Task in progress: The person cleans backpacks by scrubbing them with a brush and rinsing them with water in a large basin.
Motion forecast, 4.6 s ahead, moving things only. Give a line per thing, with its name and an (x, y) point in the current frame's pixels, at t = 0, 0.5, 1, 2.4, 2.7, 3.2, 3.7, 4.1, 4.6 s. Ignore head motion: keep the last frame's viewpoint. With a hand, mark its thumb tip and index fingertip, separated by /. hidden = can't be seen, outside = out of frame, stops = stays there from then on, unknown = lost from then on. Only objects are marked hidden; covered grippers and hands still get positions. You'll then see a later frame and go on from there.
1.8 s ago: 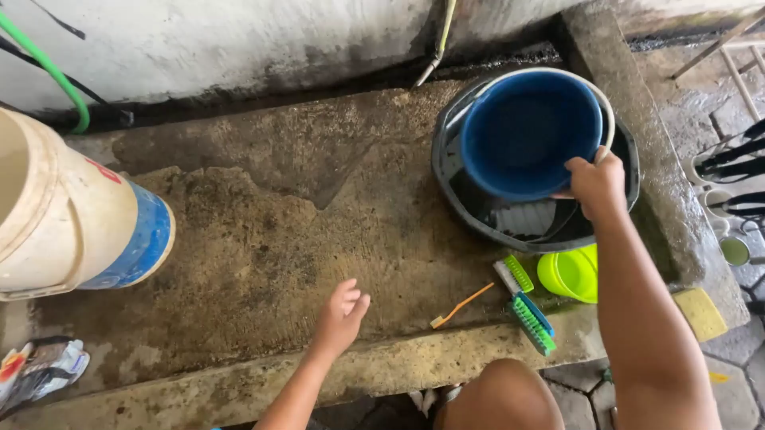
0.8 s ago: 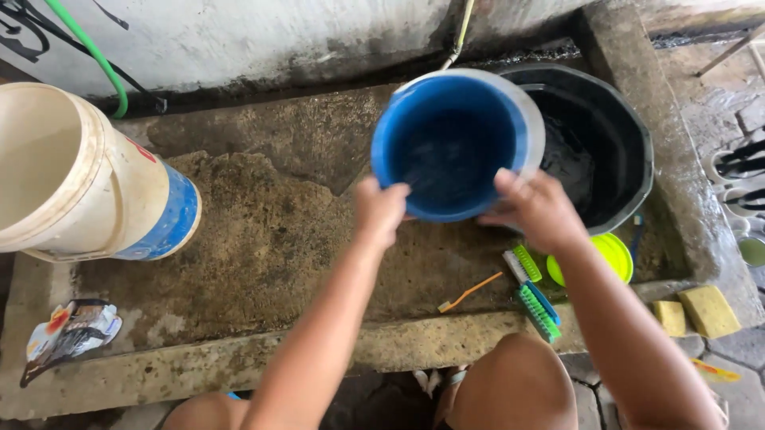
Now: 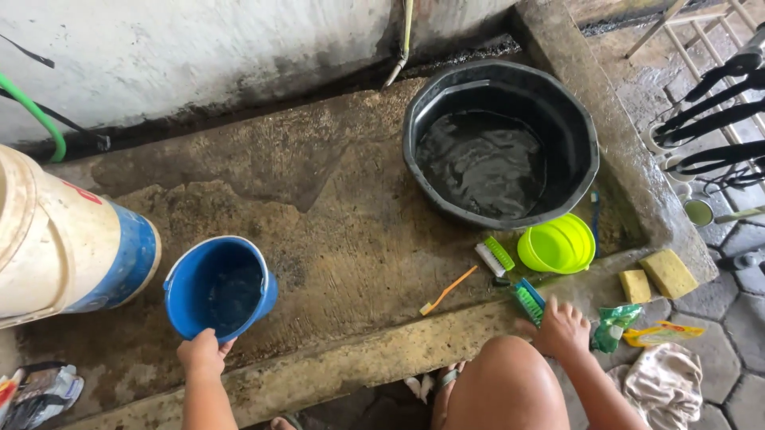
small blue bucket: (220, 288) (221, 294) (220, 297) (214, 300) (215, 303) (209, 322) (204, 323) (204, 321) (206, 312)
large black basin: (501, 145) (501, 145) (500, 111) (506, 110) stops
small black plastic piece: (501, 282) (501, 282) (501, 282) hidden (484, 267) (486, 172) (463, 149) (476, 157) (484, 183)
left hand: (211, 333)/(203, 334) (221, 344)/(201, 337) (219, 342)/(197, 339) (185, 318)/(164, 321) (190, 313)/(161, 318) (181, 326)/(156, 336) (181, 334)/(153, 338) (179, 333)/(151, 339) (183, 325)/(154, 331)
right hand: (516, 321)/(552, 297) (519, 220)/(520, 204) (555, 185)/(572, 160) (501, 290)/(506, 288) (476, 264)/(478, 263) (489, 175)/(489, 175) (460, 161)/(456, 147) (476, 165)/(469, 152) (486, 182)/(476, 174)

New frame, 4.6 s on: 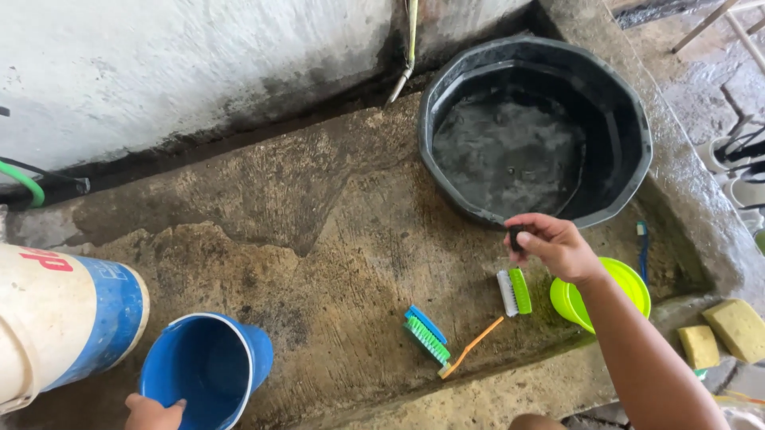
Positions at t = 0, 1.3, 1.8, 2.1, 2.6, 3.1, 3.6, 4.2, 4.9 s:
green scrub brush: (427, 340) (428, 297) (456, 303) (424, 317) (428, 315) (434, 300) (426, 304) (430, 296) (405, 349)
small black plastic piece: (518, 236) (393, 331) (404, 323) (406, 327) (409, 334) (414, 342) (408, 333) (397, 336) hidden
left hand: (177, 399)/(145, 407) (389, 326)/(390, 314) (397, 316)/(401, 306) (417, 332)/(418, 316) (417, 335)/(420, 319) (410, 338)/(418, 324) (404, 325)/(411, 315) (393, 331)/(401, 321) (395, 322)/(403, 317)
right hand: (520, 237)/(507, 225) (438, 316)/(438, 282) (468, 307)/(458, 289) (424, 329)/(419, 323) (440, 321)/(436, 301) (459, 307)/(433, 306) (439, 312)/(431, 298) (461, 301)/(430, 298) (427, 349)/(405, 355)

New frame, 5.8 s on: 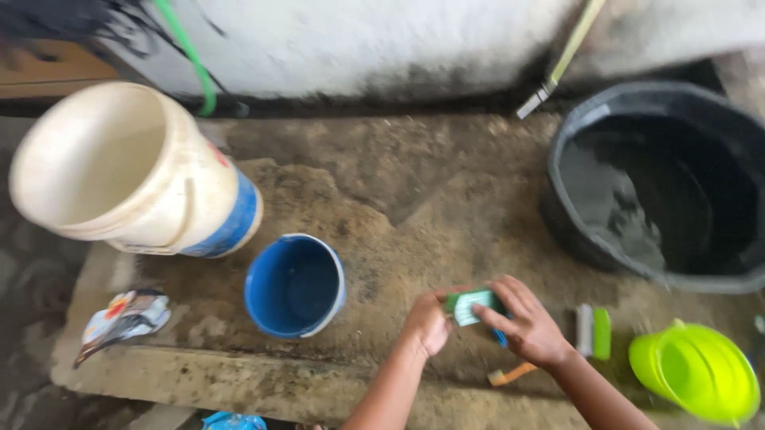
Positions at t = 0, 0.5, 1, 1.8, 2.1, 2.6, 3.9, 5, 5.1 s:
green scrub brush: (473, 306) (469, 272) (454, 301) (475, 296) (505, 265) (476, 309) (480, 300) (505, 290) (538, 273)
small black plastic piece: hidden (446, 287) hidden hidden (464, 301) hidden hidden hidden (483, 291)
left hand: (463, 300)/(469, 289) (444, 280)/(450, 273) (448, 281)/(455, 274) (460, 291)/(467, 281) (461, 295)/(474, 291) (467, 289)/(473, 289) (475, 297)/(475, 301) (479, 288)/(490, 282) (478, 284)/(484, 283)
right hand: (505, 340)/(476, 310) (491, 293)/(477, 278) (472, 308)/(457, 302) (503, 308)/(480, 299) (540, 292)/(508, 270) (482, 328)/(479, 311) (499, 331)/(486, 307) (516, 313)/(508, 295) (535, 305)/(539, 276)

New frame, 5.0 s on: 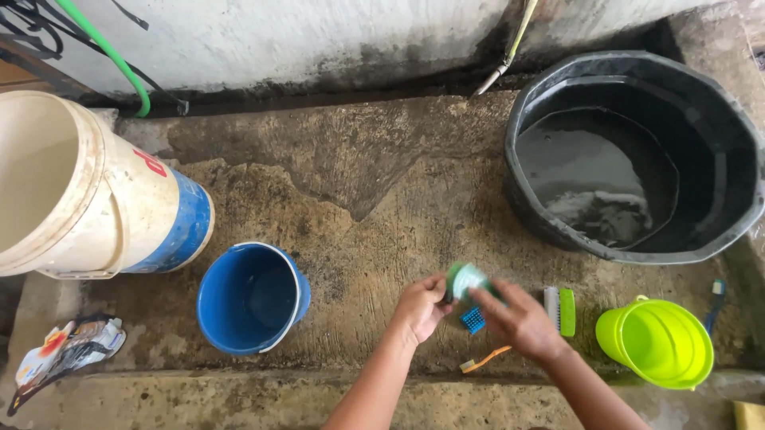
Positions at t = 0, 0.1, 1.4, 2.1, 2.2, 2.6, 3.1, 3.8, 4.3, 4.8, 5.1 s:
small blue bucket: (252, 299) (252, 299) (252, 299) (252, 299) (252, 299) (252, 299) (252, 299) (261, 281) (242, 287) (234, 297) (242, 285)
green scrub brush: (471, 285) (502, 266) (489, 308) (489, 308) (489, 308) (489, 308) (489, 308) (469, 298) (386, 271) (374, 277) (327, 332)
blue scrub brush: (475, 319) (475, 319) (475, 319) (475, 319) (475, 319) (475, 319) (475, 319) (475, 319) (394, 291) (469, 267) (469, 267)
small black plastic piece: hidden (448, 289) hidden (597, 191) (664, 221) hidden hidden hidden hidden hidden hidden
left hand: (444, 286)/(456, 278) (443, 282)/(449, 280) (512, 228)/(521, 241) (431, 290)/(434, 288) (399, 284)/(402, 283) (356, 278)/(353, 278) (244, 294)/(239, 275) (224, 307)/(210, 303) (214, 284)/(218, 266) (204, 298)/(212, 279) (219, 296)/(230, 279)
right hand: (483, 307)/(474, 291) (502, 298)/(503, 269) (554, 214)/(558, 196) (590, 199)/(588, 183) (654, 234)/(670, 206) outside outside (490, 320)/(490, 279) (408, 286)/(399, 258) (389, 295)/(385, 271) (354, 337)/(347, 314)

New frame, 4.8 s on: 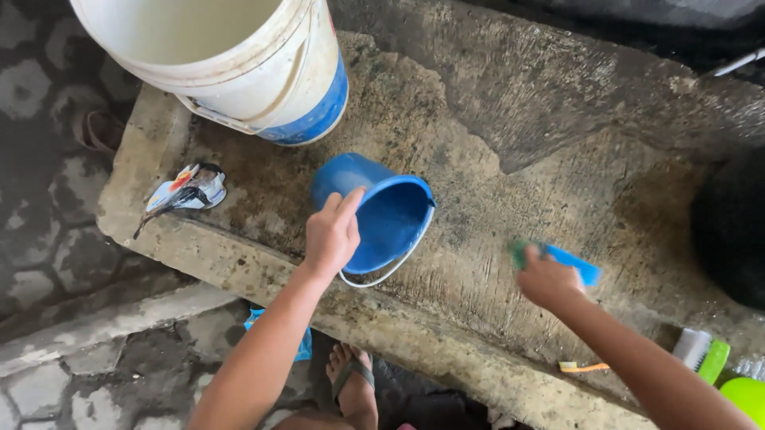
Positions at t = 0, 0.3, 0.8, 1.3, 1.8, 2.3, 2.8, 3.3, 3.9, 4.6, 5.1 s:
small blue bucket: (373, 217) (389, 209) (390, 206) (413, 217) (487, 261) (477, 255) (294, 206) (278, 179) (287, 175) (314, 206) (310, 208)
green scrub brush: (525, 254) (444, 287) (445, 287) (445, 286) (481, 324) (575, 300) (535, 191) (367, 144) (323, 267) (431, 186) (447, 205)
left hand: (348, 209)/(365, 192) (369, 214)/(390, 201) (364, 210)/(384, 196) (386, 220)/(411, 208) (469, 281)/(502, 281) (451, 252)/(471, 246) (244, 220)/(227, 206) (229, 188)/(211, 174) (228, 188)/(212, 172) (269, 216)/(263, 209) (328, 194)/(286, 164)
right hand: (504, 269)/(508, 241) (449, 294)/(448, 269) (396, 285)/(399, 269) (436, 309)/(456, 290) (468, 331)/(493, 308) (549, 301)/(582, 292) (523, 195)/(555, 185) (377, 172)/(384, 151) (358, 269)/(335, 259) (451, 206)/(454, 199) (446, 223)/(446, 222)

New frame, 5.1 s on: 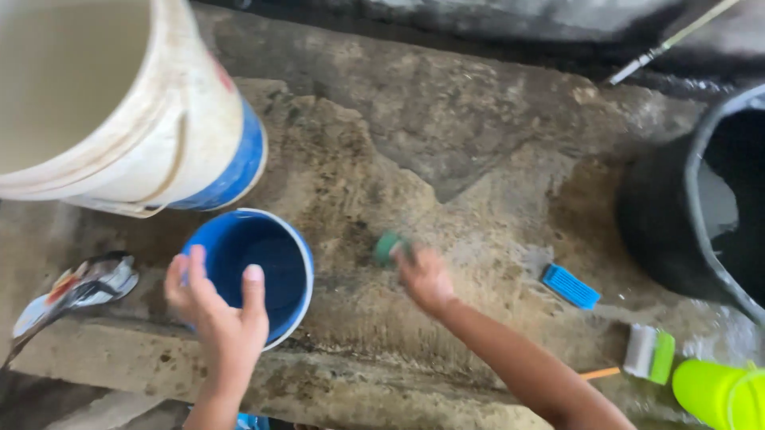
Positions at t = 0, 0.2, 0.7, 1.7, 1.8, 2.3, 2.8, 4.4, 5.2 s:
green scrub brush: (392, 250) (520, 209) (544, 304) (702, 242) (691, 295) (519, 171) (540, 87) (573, 193) (356, 301)
left hand: (253, 273)/(197, 250) (326, 297)/(306, 264) (465, 317)/(466, 282) (441, 230)/(410, 210) (442, 226)/(409, 208) (442, 232)/(410, 215) (441, 234)/(411, 211) (438, 234)/(409, 215) (281, 333)/(283, 320)
right hand: (398, 261)/(397, 259) (529, 227)/(533, 233) (556, 337)/(555, 321) (688, 259)/(727, 241) (679, 282)/(682, 277) (529, 158)/(513, 188) (536, 102)/(545, 110) (560, 216)/(566, 207) (370, 305)/(372, 291)

